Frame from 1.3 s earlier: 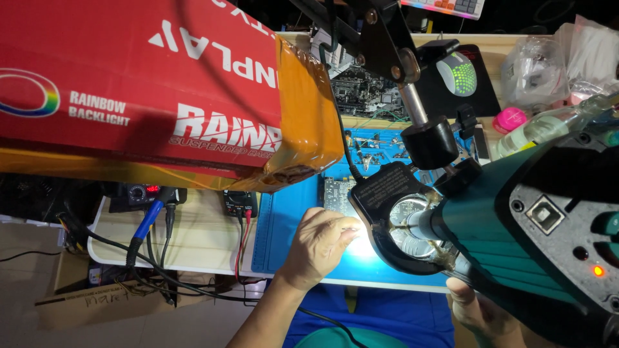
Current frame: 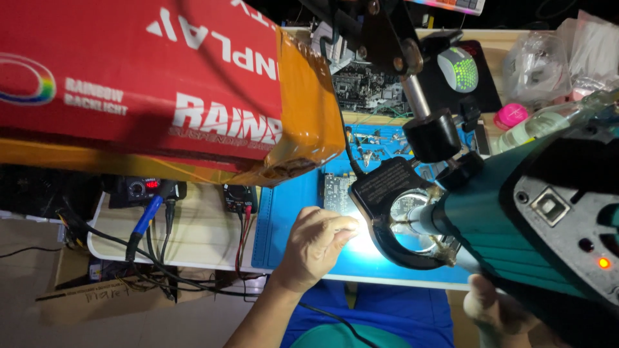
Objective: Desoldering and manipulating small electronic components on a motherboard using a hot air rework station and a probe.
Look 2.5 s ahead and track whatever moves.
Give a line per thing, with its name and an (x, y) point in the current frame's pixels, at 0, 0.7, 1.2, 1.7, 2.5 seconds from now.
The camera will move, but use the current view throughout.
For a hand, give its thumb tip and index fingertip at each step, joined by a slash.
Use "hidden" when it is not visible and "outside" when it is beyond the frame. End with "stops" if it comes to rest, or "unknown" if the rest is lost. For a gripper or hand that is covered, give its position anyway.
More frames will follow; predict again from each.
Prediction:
thin metal probe: (348, 230) (280, 207) (285, 191) (283, 195) (277, 200)
black hot air gun: (472, 262) (479, 269) (486, 276) stops
left hand: (353, 230)/(352, 225) (297, 205)/(296, 200) (291, 194)/(292, 194) (289, 198)/(291, 192) (283, 202)/(283, 199)

